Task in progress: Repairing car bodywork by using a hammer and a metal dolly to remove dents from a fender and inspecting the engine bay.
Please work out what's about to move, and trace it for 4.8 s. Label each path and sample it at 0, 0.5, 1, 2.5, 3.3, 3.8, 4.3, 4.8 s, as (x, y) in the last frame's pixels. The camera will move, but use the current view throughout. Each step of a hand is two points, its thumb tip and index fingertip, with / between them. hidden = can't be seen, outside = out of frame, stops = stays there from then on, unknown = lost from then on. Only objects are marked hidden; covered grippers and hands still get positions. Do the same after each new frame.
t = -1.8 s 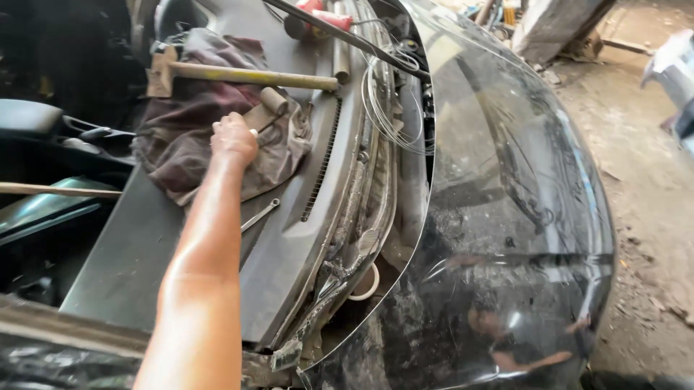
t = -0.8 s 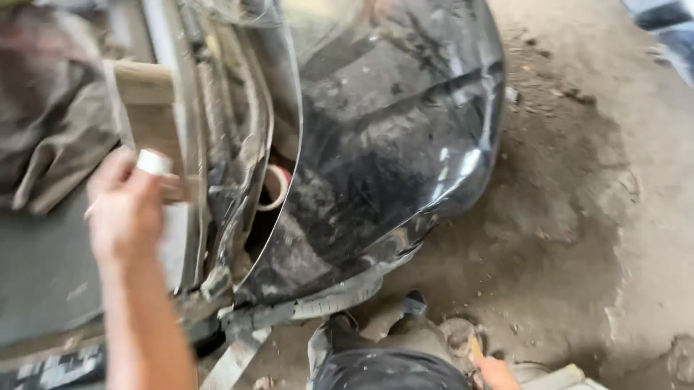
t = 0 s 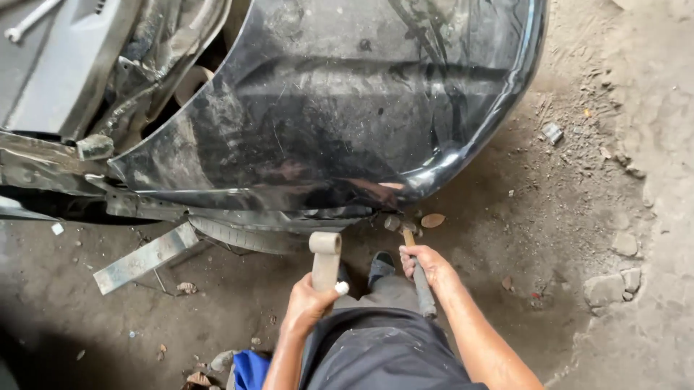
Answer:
flat metal dolly with rolled end: (325, 264) (379, 274) (429, 250) (430, 269) (404, 272) (381, 226) (366, 204) (377, 207)
ball-peen hammer with wrapped handle: (415, 260) (445, 232) (440, 210) (417, 201) (447, 212) (468, 192) (389, 41) (416, 32)
left hand: (344, 284)/(333, 279) (402, 279)/(388, 281) (459, 255)/(440, 257) (456, 272)/(442, 274) (431, 279)/(417, 281) (409, 237)/(395, 242) (372, 218)/(371, 230) (379, 186)/(382, 222)
right hand: (402, 246)/(405, 251) (425, 217)/(429, 218) (424, 207)/(419, 202) (406, 192)/(409, 189) (435, 221)/(443, 216) (467, 205)/(463, 202) (388, 56)/(389, 18) (395, 187)/(386, 196)

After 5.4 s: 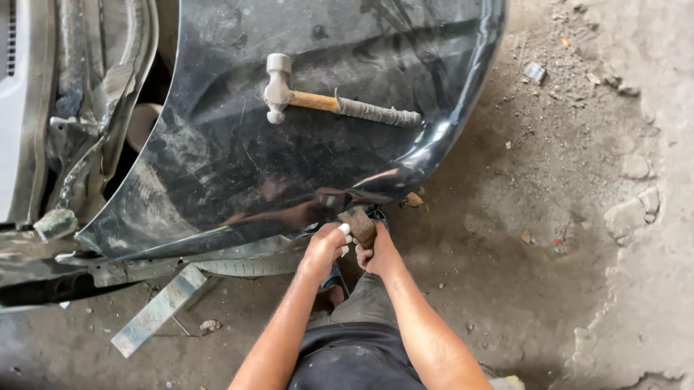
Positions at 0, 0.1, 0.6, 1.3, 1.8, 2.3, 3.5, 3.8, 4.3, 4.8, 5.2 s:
flat metal dolly with rolled end: (359, 226) (359, 224) (350, 224) (350, 222) (353, 220) (352, 218) (351, 211) (349, 205) (350, 215) stops
left hand: (342, 228)/(347, 225) (341, 228)/(345, 220) (336, 222)/(340, 218) (327, 211)/(337, 218) (295, 216)/(305, 215) (295, 214)/(303, 215) (305, 219)/(312, 220) (305, 216)/(312, 214) (304, 214)/(314, 217) (306, 216)/(313, 217) (306, 222)/(315, 223)
right hand: (376, 219)/(362, 235) (374, 212)/(359, 228) (363, 200)/(343, 217) (365, 204)/(348, 200) (366, 202)/(349, 203) (366, 205)/(350, 205) (364, 196)/(354, 190) (364, 188)/(352, 186) (362, 200)/(350, 199) (352, 207)/(341, 204) (359, 205)/(349, 204)

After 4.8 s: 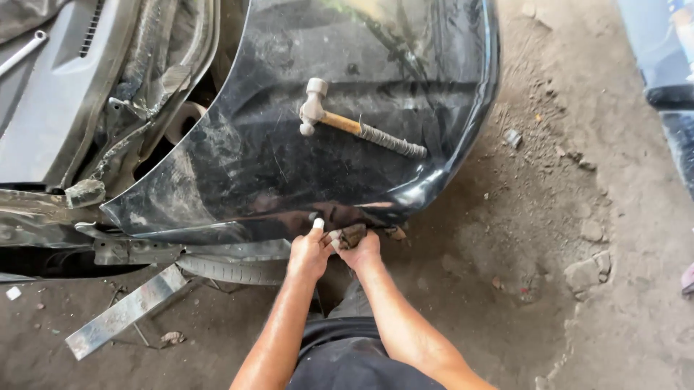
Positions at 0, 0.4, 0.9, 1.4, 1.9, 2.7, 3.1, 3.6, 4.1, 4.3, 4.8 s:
flat metal dolly with rolled end: (352, 234) (355, 232) (357, 237) (361, 230) (395, 247) (359, 238) (373, 238) (369, 244) (377, 245) stops
left hand: (319, 226)/(323, 229) (319, 230)/(325, 233) (321, 228)/(328, 233) (322, 223)/(333, 229) (330, 224)/(339, 227) (372, 242)/(377, 250) (368, 226)/(379, 235) (381, 255)/(386, 249) (376, 257)/(378, 257) (379, 254)/(382, 260) (370, 248)/(382, 255)
right hand: (360, 225)/(350, 221) (366, 224)/(358, 221) (369, 230)/(359, 225) (373, 218)/(362, 216) (415, 242)/(407, 244) (366, 231)/(368, 248) (371, 230)/(381, 239) (379, 242)/(372, 248) (375, 247)/(368, 247) (380, 249)/(371, 251) (397, 264)/(387, 259)

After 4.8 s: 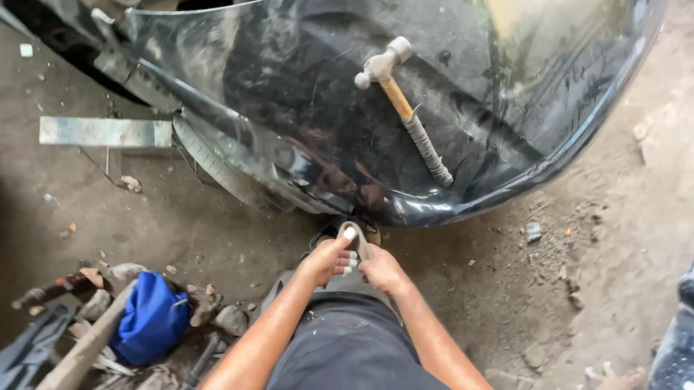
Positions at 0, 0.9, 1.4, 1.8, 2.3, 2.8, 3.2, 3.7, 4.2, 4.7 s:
flat metal dolly with rolled end: (357, 241) (364, 228) (369, 247) (351, 283) (322, 339) (318, 373) (318, 364) (319, 374) (313, 366) (316, 346)
ball-peen hammer with wrapped handle: (409, 117) (409, 117) (440, 129) (489, 259) (410, 224) (421, 230) (410, 225) (398, 227) (388, 218) (392, 210)
left hand: (347, 235)/(352, 248) (337, 213)/(359, 199) (338, 237)/(359, 230) (342, 261)/(352, 266) (314, 313)/(323, 321) (301, 339)/(314, 345) (302, 328)/(314, 332) (300, 333)/(310, 337) (297, 330)/(311, 337) (300, 317)/(313, 326)
right hand: (359, 266)/(354, 255) (427, 177)/(429, 152) (433, 158)/(445, 130) (486, 270)/(481, 268) (403, 221)/(413, 230) (413, 211)/(421, 221) (402, 218)/(416, 227) (392, 208)/(404, 219) (384, 205)/(396, 214) (386, 204)/(397, 211)

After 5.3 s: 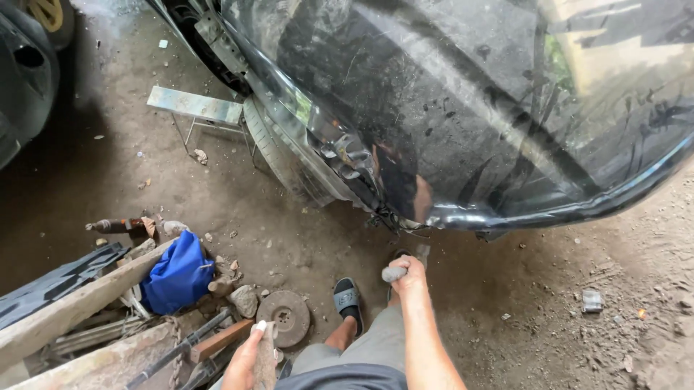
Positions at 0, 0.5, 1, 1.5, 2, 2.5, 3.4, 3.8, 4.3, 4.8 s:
flat metal dolly with rolled end: (266, 356) (255, 354) (255, 349) (264, 361) (264, 347) (248, 358) (287, 169) (263, 163) (271, 176) (421, 262)
ball-peen hammer with wrapped handle: (407, 265) (392, 260) (284, 247) (411, 263) (353, 254) (355, 234) (346, 248) (302, 212) (327, 272) (462, 358)
left hand: (258, 324)/(271, 331) (247, 316)/(259, 327) (249, 331)/(260, 333) (259, 339)/(270, 345) (258, 318)/(266, 326) (247, 330)/(255, 335) (288, 132)/(294, 156) (279, 132)/(276, 155) (293, 148)/(293, 178) (437, 248)/(427, 262)
right hand: (402, 251)/(405, 257) (385, 233)/(393, 247) (280, 266)/(287, 267) (403, 250)/(410, 260) (344, 248)/(354, 258) (358, 225)/(368, 237) (347, 226)/(350, 239) (313, 200)/(310, 213) (335, 264)/(328, 275) (466, 346)/(461, 358)

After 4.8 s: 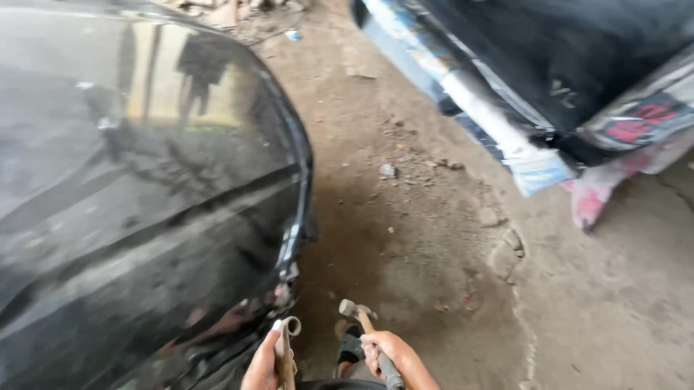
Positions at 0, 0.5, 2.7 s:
flat metal dolly with rolled end: (286, 349) (368, 200) hidden
ball-peen hammer with wrapped handle: (374, 341) (469, 178) hidden
left hand: (278, 330)/(289, 341) (366, 186)/(368, 183) (345, 137)/(350, 141)
right hand: (366, 334)/(375, 342) (461, 175)/(460, 181) (467, 49)/(456, 62)

